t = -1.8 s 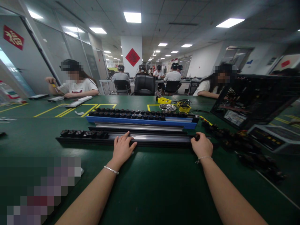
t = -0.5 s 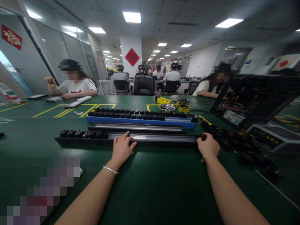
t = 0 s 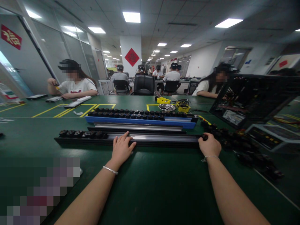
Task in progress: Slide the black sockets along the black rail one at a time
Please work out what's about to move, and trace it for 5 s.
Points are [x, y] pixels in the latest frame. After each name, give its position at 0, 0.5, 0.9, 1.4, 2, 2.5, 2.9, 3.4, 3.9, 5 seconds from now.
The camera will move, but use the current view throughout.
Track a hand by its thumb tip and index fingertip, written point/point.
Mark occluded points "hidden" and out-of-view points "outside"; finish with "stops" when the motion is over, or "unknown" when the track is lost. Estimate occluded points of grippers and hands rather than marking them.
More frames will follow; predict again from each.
black socket: [205, 137] [207, 137] [209, 137] [212, 138] [213, 137] [215, 137] [216, 137] [225, 140] [221, 137] hidden
right hand: [201, 138]/[204, 134] [200, 138]/[205, 135] [202, 138]/[207, 135] [205, 138]/[209, 135] [207, 138]/[210, 135] [210, 138]/[212, 135] [210, 138]/[213, 135] [218, 139]/[221, 137] [216, 138]/[218, 134] [209, 133]/[207, 128]

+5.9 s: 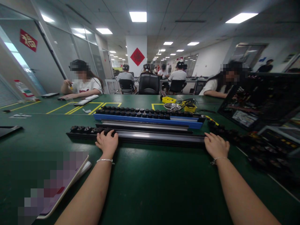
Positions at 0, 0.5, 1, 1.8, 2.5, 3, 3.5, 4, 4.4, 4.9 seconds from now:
black socket: [111, 133] [111, 133] [111, 133] [111, 132] [114, 132] [115, 132] stops
left hand: [116, 133]/[113, 131] [116, 133]/[114, 131] [115, 133]/[114, 131] [115, 132]/[115, 131] [117, 132]/[117, 131] [118, 133]/[118, 132] [119, 133]/[120, 131] stops

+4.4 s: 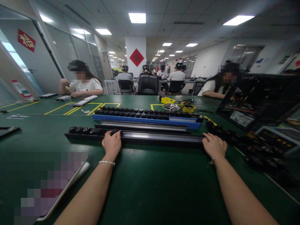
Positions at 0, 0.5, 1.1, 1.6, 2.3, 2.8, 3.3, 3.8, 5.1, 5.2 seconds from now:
black socket: [114, 133] [116, 132] [116, 133] [116, 133] [119, 133] [121, 133] [123, 133] [124, 133] [128, 133] [128, 133]

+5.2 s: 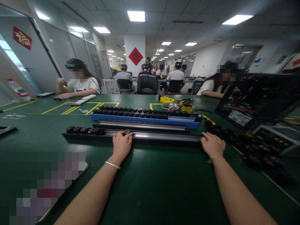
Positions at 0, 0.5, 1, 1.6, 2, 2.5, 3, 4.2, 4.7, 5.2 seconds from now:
black socket: [127, 133] [130, 132] [131, 133] [133, 133] [133, 133] [134, 133] [135, 133] [140, 134] stops
left hand: [130, 136]/[132, 133] [133, 137]/[134, 133] [133, 138]/[135, 134] [135, 138]/[137, 135] [130, 136]/[129, 134] [130, 136]/[131, 135] [130, 137]/[132, 135] [135, 139]/[136, 135] [137, 141]/[137, 136] [137, 142]/[138, 136]

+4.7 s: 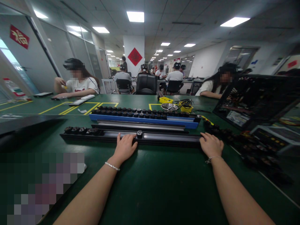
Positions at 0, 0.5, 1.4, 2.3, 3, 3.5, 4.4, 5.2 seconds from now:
black socket: [140, 134] [141, 134] [142, 134] [144, 135] [145, 134] [146, 134] [147, 135] [148, 135]
right hand: [203, 138]/[200, 134] [203, 138]/[200, 134] [204, 139]/[201, 135] [167, 143]/[163, 136] [154, 147]/[147, 139] [154, 147]/[148, 139] [155, 146]/[149, 139] [156, 146]/[150, 139]

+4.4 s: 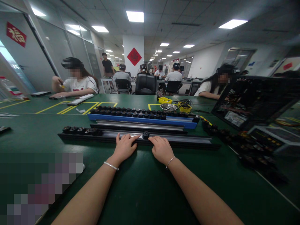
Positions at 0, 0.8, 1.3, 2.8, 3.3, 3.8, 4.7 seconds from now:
black socket: [146, 135] [147, 135] [150, 135] [153, 135] [155, 135] [156, 135] [157, 135]
right hand: [154, 146]/[148, 139] [156, 146]/[149, 139] [158, 145]/[152, 139] [159, 144]/[155, 140] [161, 144]/[157, 140] [162, 144]/[158, 140] [163, 144]/[159, 141]

